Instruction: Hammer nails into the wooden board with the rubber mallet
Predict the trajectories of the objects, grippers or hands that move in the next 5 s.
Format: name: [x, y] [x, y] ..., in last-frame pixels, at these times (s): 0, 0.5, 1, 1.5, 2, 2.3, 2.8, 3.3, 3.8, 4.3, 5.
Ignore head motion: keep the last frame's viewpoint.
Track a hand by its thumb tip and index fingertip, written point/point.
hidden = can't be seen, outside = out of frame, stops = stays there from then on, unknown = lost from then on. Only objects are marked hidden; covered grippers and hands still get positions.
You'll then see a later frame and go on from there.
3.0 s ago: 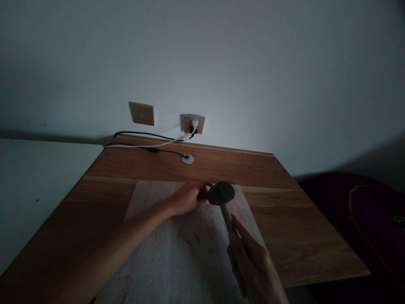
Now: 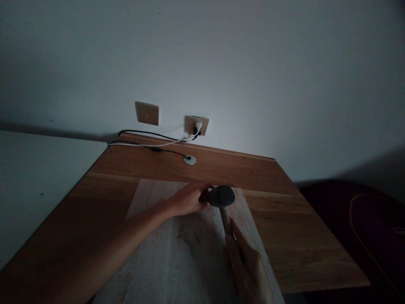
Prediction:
rubber mallet with wooden handle: [223, 209] [223, 209] [230, 209] [227, 210] [242, 207] [224, 211] [225, 209] [254, 207] [225, 211] stops
right hand: [227, 232]/[225, 221] [229, 233]/[226, 222] [233, 234]/[233, 223] [234, 234]/[232, 222] [244, 236]/[243, 223] [230, 231]/[228, 221] [232, 231]/[228, 219] [247, 234]/[243, 219] [231, 230]/[227, 220] [231, 230]/[227, 218] [231, 228]/[225, 215]

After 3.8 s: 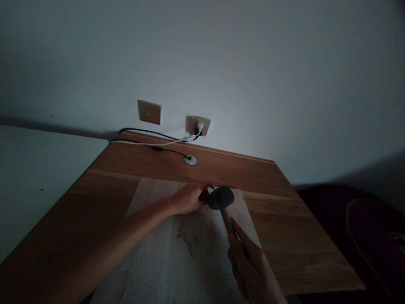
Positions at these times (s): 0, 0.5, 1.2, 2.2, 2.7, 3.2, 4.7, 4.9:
rubber mallet with wooden handle: [224, 211] [224, 211] [224, 212] [234, 207] [222, 210] [228, 208] [229, 228] [229, 228]
left hand: [206, 202]/[216, 193] [203, 202]/[216, 194] [202, 201]/[215, 194] [208, 201]/[211, 198] [207, 202]/[214, 194] [206, 202]/[214, 194] [206, 196]/[211, 190] [198, 216]/[200, 215]
right hand: [230, 230]/[226, 220] [229, 229]/[225, 218] [229, 228]/[224, 215] [239, 228]/[231, 212] [230, 231]/[223, 213] [233, 227]/[226, 212] [239, 251]/[230, 230] [238, 248]/[230, 230]

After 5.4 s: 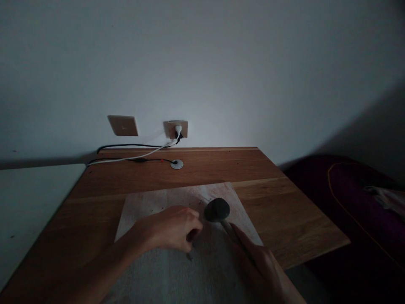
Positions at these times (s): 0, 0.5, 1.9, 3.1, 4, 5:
rubber mallet with wooden handle: [224, 224] [225, 224] [226, 224] [206, 207] stops
small metal nail: hidden [189, 192] [191, 203] hidden hidden hidden
left hand: [187, 247]/[187, 244] [180, 202]/[184, 203] [187, 205]/[191, 206] [187, 205]/[196, 193] [186, 205]/[195, 192] [185, 204]/[195, 196]
right hand: [235, 241]/[226, 225] [235, 241]/[227, 226] [234, 240]/[227, 225] [212, 223]/[208, 211] [209, 227]/[208, 213] [210, 228]/[209, 215]

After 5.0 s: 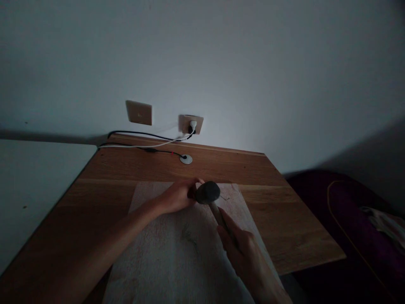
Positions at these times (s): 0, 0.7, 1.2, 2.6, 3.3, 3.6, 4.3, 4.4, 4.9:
rubber mallet with wooden handle: [213, 206] [216, 204] [213, 205] [213, 206] [224, 221] stops
left hand: [194, 198]/[205, 192] [193, 200]/[206, 182] [193, 200]/[207, 183] [193, 200]/[206, 183] [188, 220]/[190, 216] [182, 227]/[186, 231] [185, 193]/[190, 194] [185, 195]/[190, 196] [185, 197]/[188, 201]
right hand: [220, 225]/[216, 212] [222, 223]/[220, 210] [218, 225]/[216, 211] [219, 224]/[218, 211] [234, 242]/[227, 224] stops

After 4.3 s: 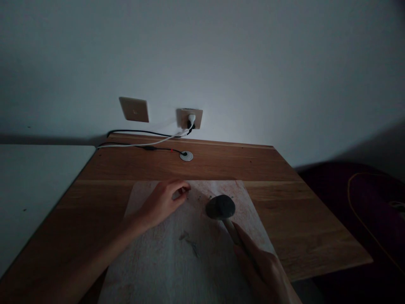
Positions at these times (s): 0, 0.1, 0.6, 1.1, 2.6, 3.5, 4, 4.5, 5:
rubber mallet with wooden handle: [227, 221] [226, 221] [226, 221] [227, 221] [205, 203] [209, 200] [205, 204] [226, 190] [203, 204]
left hand: [184, 192]/[189, 193] [183, 194]/[189, 195] [184, 196]/[186, 201] [184, 197]/[185, 202] [181, 199]/[192, 186] [183, 199]/[193, 187] [180, 200]/[191, 189] [183, 200]/[193, 188] [179, 201]/[191, 187]
right hand: [237, 245]/[228, 225] [237, 245]/[228, 225] [237, 244]/[229, 225] [238, 244]/[231, 224] [213, 225]/[209, 207] [215, 222]/[215, 204] [212, 226]/[210, 208] [229, 220]/[228, 197] [211, 227]/[209, 206]

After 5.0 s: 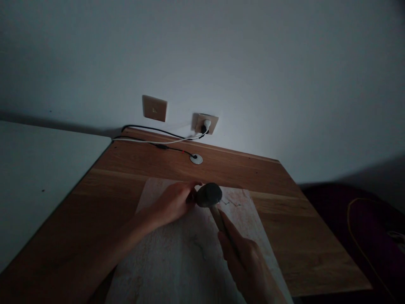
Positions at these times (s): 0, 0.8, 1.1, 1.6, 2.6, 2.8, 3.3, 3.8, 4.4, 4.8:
rubber mallet with wooden handle: [213, 209] [214, 210] [214, 210] [224, 225] [229, 235] [228, 235] [228, 235] [229, 236] [225, 231] [216, 210]
left hand: [188, 202]/[202, 190] [190, 201]/[203, 184] [190, 201]/[203, 186] [192, 201]/[201, 185] [184, 194]/[191, 194] [185, 196]/[190, 197] [185, 198]/[190, 200] [188, 198]/[190, 203] [187, 199]/[191, 197] [185, 200]/[193, 190]
right hand: [222, 231]/[218, 212] [223, 231]/[219, 213] [223, 232]/[219, 212] [235, 251]/[228, 228] [241, 263]/[230, 237] [239, 263]/[230, 236] [240, 262]/[230, 238] [240, 263]/[230, 238] [236, 256]/[227, 233] [226, 234]/[219, 214]

